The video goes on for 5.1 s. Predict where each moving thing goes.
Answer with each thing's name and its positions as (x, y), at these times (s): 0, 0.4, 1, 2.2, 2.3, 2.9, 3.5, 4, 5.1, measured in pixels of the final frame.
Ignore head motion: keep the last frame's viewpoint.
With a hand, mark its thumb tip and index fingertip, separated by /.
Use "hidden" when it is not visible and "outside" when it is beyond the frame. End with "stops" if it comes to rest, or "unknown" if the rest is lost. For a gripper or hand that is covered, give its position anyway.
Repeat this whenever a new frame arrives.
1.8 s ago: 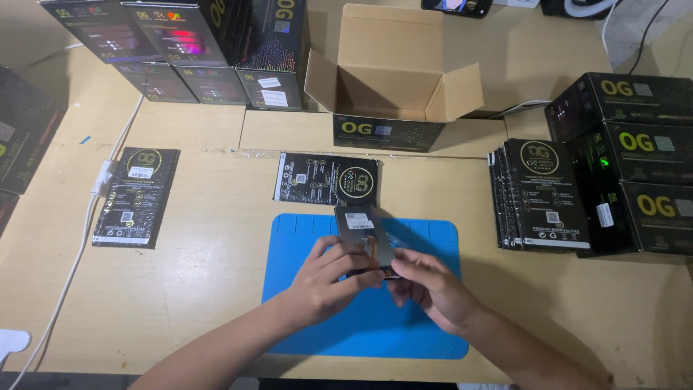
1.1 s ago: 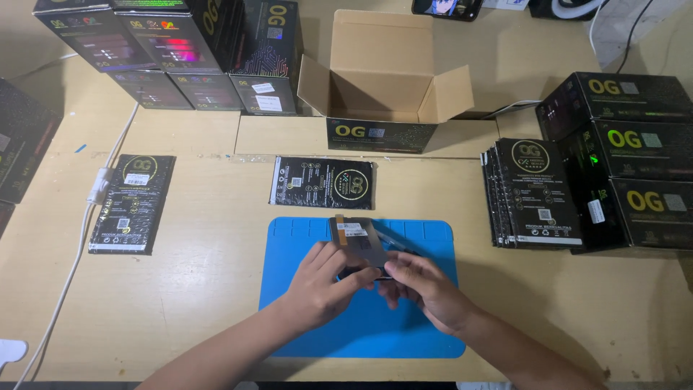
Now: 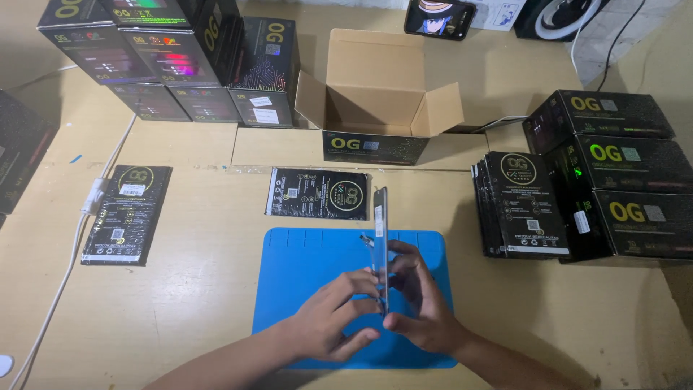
phone display panel with orange flex cable: (381, 249) (370, 256) (345, 295) (372, 270) (374, 269) (367, 229) (356, 215) (364, 228) (356, 222)
left hand: (377, 334)/(381, 310) (367, 304)/(366, 290) (334, 277)/(334, 283) (351, 260)/(368, 244) (353, 253)/(366, 235) (325, 234)/(323, 215) (322, 226)/(323, 199) (339, 247)/(346, 237) (326, 244)/(333, 231)
right hand: (389, 320)/(385, 274) (364, 326)/(374, 245) (357, 359)/(345, 279) (407, 256)/(400, 223) (412, 250)/(406, 223) (404, 251)/(413, 235) (406, 234)/(406, 233) (402, 245)/(404, 245) (425, 252)/(423, 252)

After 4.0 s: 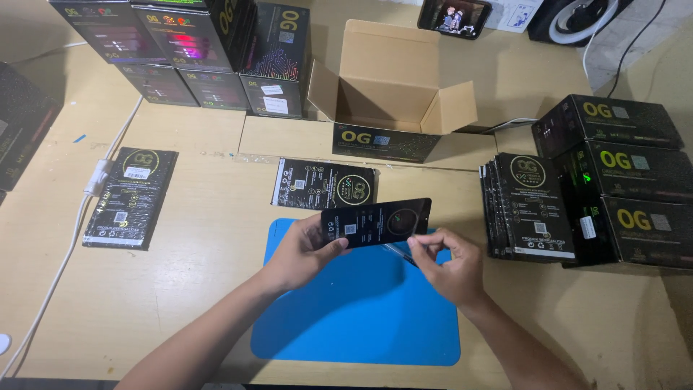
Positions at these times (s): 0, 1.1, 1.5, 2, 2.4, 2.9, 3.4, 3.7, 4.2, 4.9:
phone display panel with orange flex cable: (375, 223) (369, 216) (364, 219) (362, 216) (355, 221) (364, 250) (369, 259) (369, 255) (374, 255) (375, 247)
left hand: (349, 240)/(357, 231) (338, 237)/(346, 224) (328, 231)/(335, 214) (327, 232)/(337, 217) (323, 244)/(344, 201) (334, 248)/(357, 237) (335, 238)/(364, 232) (339, 224)/(358, 230) (327, 232)/(336, 254) (331, 233)/(341, 250)
right hand: (411, 241)/(414, 242) (435, 249)/(434, 250) (420, 268)/(419, 273) (417, 264)/(419, 268) (416, 255)/(422, 255) (418, 247)/(426, 251) (433, 237)/(434, 245) (432, 242)/(436, 250) (439, 237)/(441, 244) (437, 237)/(440, 243)

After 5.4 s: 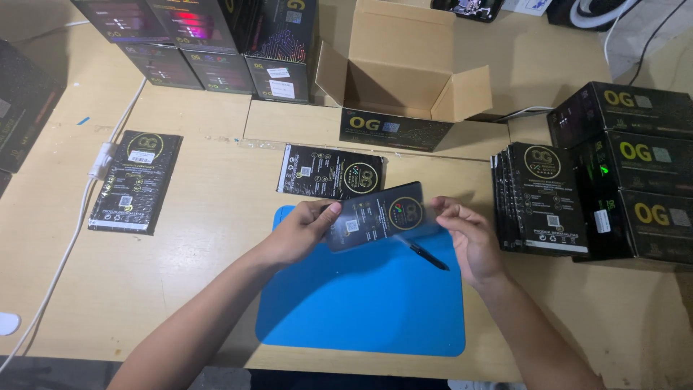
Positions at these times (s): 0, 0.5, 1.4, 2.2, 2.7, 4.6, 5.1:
phone display panel with orange flex cable: (375, 217) (384, 210) (394, 213) (405, 227) (394, 246) (367, 243) (357, 225)
left hand: (338, 208)/(348, 220) (339, 203)/(363, 207) (351, 223)/(374, 215) (369, 236)/(391, 234) (382, 245)/(385, 265) (361, 223)/(375, 229) (343, 224)/(356, 217)
right hand: (442, 215)/(444, 224) (424, 229)/(426, 222) (404, 242)/(396, 223) (427, 225)/(422, 204) (408, 242)/(401, 234) unknown

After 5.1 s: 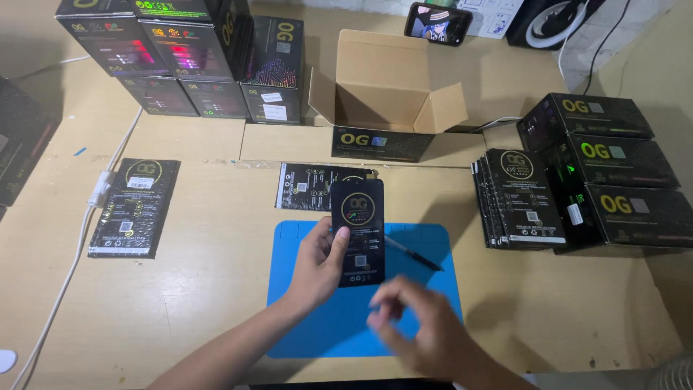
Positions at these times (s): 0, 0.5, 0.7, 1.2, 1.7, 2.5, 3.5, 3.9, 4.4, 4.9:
phone display panel with orange flex cable: (358, 232) (372, 242) (371, 245) (371, 243) (364, 236) (363, 235) (377, 284) (378, 276) (387, 282) (380, 290)
left hand: (346, 231)/(357, 225) (360, 242)/(370, 235) (359, 239)/(371, 228) (360, 242)/(370, 234) (353, 235)/(363, 229) (355, 237)/(363, 226) (370, 255)/(383, 265) (383, 277)/(395, 274) (366, 243)/(371, 246) (362, 259)/(368, 248)
right hand: (371, 322)/(371, 309) (383, 236)/(376, 240) (392, 234)/(375, 240) (382, 245)/(365, 238) (382, 253)/(364, 241) (374, 251)/(362, 237) (385, 254)/(372, 228) (394, 247)/(393, 252) (380, 253)/(377, 252) (420, 265)/(415, 244)

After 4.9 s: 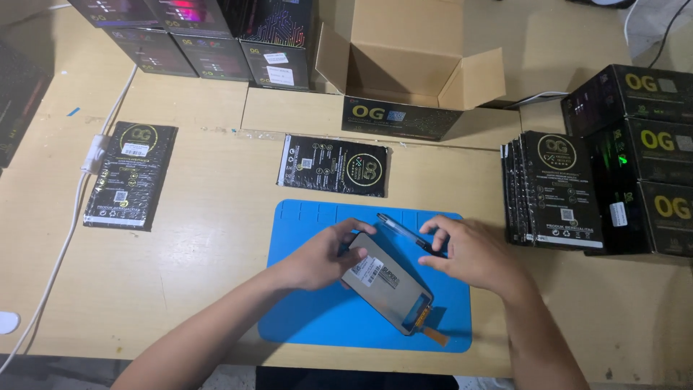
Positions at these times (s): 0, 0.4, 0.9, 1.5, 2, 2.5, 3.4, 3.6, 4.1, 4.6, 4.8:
black and clear pen: (413, 235) (412, 232) (423, 238) (393, 238) (384, 231) (389, 232) (389, 234) (391, 235) (402, 214) (416, 238) (419, 274)
left hand: (364, 250)/(372, 235) (362, 254)/(365, 241) (357, 255)/(356, 242) (357, 253)/(356, 228) (360, 252)/(356, 233) (359, 252)/(357, 233) (358, 253)/(357, 233) (358, 253)/(356, 233) (356, 296)/(356, 242) (356, 302)/(352, 250) (355, 304)/(355, 251)
right hand: (429, 260)/(426, 234) (434, 255)/(424, 228) (396, 258)/(406, 254) (370, 252)/(388, 263) (370, 247)/(386, 260) (372, 247)/(387, 260) (373, 245)/(388, 260) (373, 247)/(389, 261) (391, 236)/(407, 242) (389, 242)/(397, 230) (376, 264)/(381, 250)

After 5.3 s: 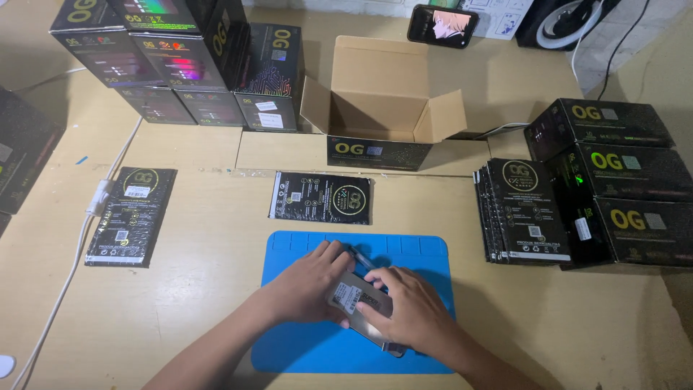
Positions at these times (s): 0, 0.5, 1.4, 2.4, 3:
phone display panel with orange flex cable: (364, 310) (379, 306) (394, 262) (436, 216) hidden
black OG bubble sleeve: (321, 198) (321, 198) (324, 207) (347, 250) (365, 253)
left hand: (347, 331)/(348, 273) (359, 313)/(371, 248) (340, 233)/(321, 190) (364, 281)/(347, 209) (363, 271)/(348, 216)
right hand: (359, 308)/(368, 281) (368, 287)/(364, 268) (412, 241)/(416, 206) (462, 221)/(495, 200) (397, 257)/(406, 223)

